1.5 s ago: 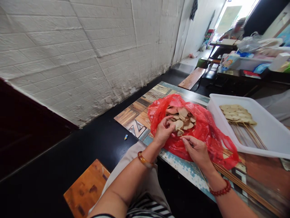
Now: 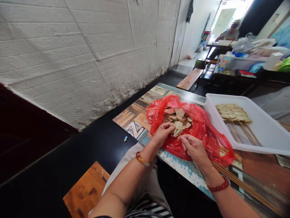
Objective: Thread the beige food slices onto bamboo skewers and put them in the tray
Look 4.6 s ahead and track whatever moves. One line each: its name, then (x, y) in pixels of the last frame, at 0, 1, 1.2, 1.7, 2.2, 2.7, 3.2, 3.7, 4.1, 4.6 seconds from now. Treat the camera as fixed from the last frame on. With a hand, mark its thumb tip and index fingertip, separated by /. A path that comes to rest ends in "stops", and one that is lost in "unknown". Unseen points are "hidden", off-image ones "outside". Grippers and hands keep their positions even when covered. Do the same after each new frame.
small beige food slice: (178, 132) (175, 126) (174, 126) (178, 128) (181, 131) (179, 129) (176, 131) stops
beige food slice: (178, 125) (173, 122) (172, 122) (173, 122) (175, 121) (173, 120) (172, 121) (173, 124) (176, 124) (176, 125)
left hand: (176, 126)/(175, 130) (176, 127)/(176, 123) (175, 126)/(174, 121) (179, 129)/(177, 121) (184, 131)/(179, 122) (179, 129)/(174, 123) (172, 121)/(172, 119) (176, 124)/(177, 123) (173, 123)/(175, 122) (172, 123)/(173, 122)

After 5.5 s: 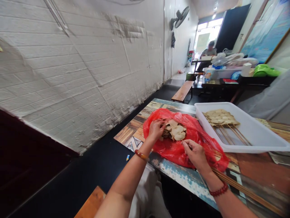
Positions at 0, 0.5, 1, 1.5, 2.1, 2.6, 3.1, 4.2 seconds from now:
bamboo skewer: (186, 146) (186, 146) (182, 151) stops
small beige food slice: (180, 136) (180, 136) (175, 141) (174, 143) stops
beige food slice: (178, 130) (178, 130) (171, 135) stops
beige food slice: hidden (164, 121) (167, 128) (164, 127) (164, 128) (165, 130) stops
left hand: (166, 126)/(167, 123) (162, 119)/(163, 122) (166, 130)/(165, 129) (165, 129)/(164, 127) (164, 130)/(163, 128) (166, 131)/(165, 130) (167, 132)/(166, 130) (164, 130)/(163, 131)
right hand: (183, 142)/(182, 146) (183, 142)/(182, 146) (179, 146)/(178, 150) (177, 148)/(177, 152) stops

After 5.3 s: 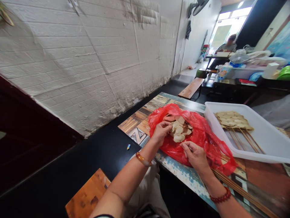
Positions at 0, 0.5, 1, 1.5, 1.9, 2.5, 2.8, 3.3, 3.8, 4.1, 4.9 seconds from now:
small beige food slice: (179, 138) (178, 138) (179, 137) (175, 134) (175, 133) (177, 133) (178, 132) stops
left hand: (174, 126)/(172, 127) (175, 128)/(172, 128) (172, 125)/(175, 126) (174, 126)/(173, 123) (171, 122)/(173, 121) (177, 124)/(175, 123) (178, 126)/(177, 125) (178, 128)/(178, 128) (179, 131)/(174, 130) (179, 130)/(174, 129) (180, 131)/(176, 131)

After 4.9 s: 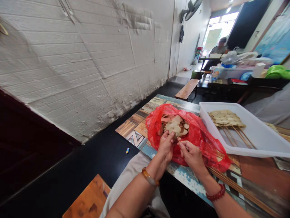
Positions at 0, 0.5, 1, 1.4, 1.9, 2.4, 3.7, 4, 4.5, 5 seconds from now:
bamboo skewer: (180, 144) (180, 144) (182, 144) (181, 144) (180, 144) (180, 145) (179, 148) (182, 153) (184, 158) (196, 148)
small beige food slice: (175, 133) (176, 133) (177, 135) (176, 135) (174, 133) (175, 134) (174, 140) (179, 146) (182, 155) hidden
beige food slice: (174, 128) (174, 128) (175, 129) (174, 129) (173, 128) (171, 126) (172, 128) (176, 134) (184, 134) (205, 127)
beige food slice: (172, 125) (172, 125) (172, 125) (172, 125) (170, 124) (169, 121) (174, 122) (174, 130) (185, 128) (208, 121)
left hand: (175, 132)/(172, 132) (178, 134)/(175, 132) (170, 131)/(171, 131) (176, 132)/(172, 130) (176, 133)/(170, 129) (177, 135)/(171, 130) (180, 141)/(177, 143) (184, 148)/(181, 152) (184, 159)/(177, 163) unknown
right hand: (180, 144)/(179, 148) (180, 143)/(179, 149) (181, 142)/(178, 145) (180, 142)/(178, 146) (179, 143)/(177, 147) (179, 143)/(179, 150) (183, 140)/(180, 145) (181, 140)/(179, 145) (183, 140)/(184, 145) (201, 134)/(201, 137)

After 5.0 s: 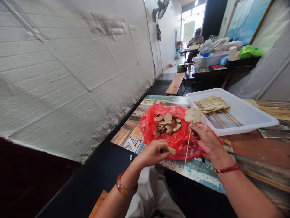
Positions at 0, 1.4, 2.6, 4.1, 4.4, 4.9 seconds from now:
bamboo skewer: (188, 140) (188, 137) (185, 134) (181, 138) stops
beige food slice: (193, 119) (181, 122) (178, 123) (175, 130) stops
beige food slice: (193, 113) (178, 118) (175, 118) (171, 125) stops
right hand: (190, 126)/(191, 129) (183, 128)/(183, 133) (182, 128)/(182, 133) (178, 134)/(177, 139) stops

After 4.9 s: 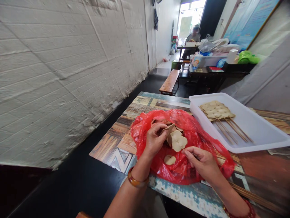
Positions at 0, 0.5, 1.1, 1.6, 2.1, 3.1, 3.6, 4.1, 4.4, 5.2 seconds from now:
bamboo skewer: (189, 156) (189, 157) (187, 157) (187, 158) (187, 157) stops
beige food slice: (179, 144) (180, 144) (179, 145) (179, 145) (179, 145) (177, 143) (178, 142) (174, 137) (174, 137) (178, 141)
beige food slice: (175, 137) (176, 137) (175, 138) (176, 138) (176, 138) (175, 136) (176, 135) (170, 130) (171, 130) (175, 134)
left hand: (168, 131)/(169, 130) (169, 131)/(168, 127) (167, 131)/(166, 127) (169, 133)/(168, 128) (169, 132)/(169, 126) (170, 134)/(169, 125) (168, 131)/(171, 126) (172, 132)/(172, 124) (173, 132)/(172, 124) (179, 138)/(178, 130)
right hand: (185, 152)/(182, 156) (185, 152)/(183, 156) (184, 154)/(182, 156) (183, 154)/(182, 155) (183, 154)/(181, 156) (182, 151)/(181, 156) (183, 150)/(181, 154) (179, 152)/(177, 153) (179, 151)/(177, 153) (180, 150)/(180, 155)

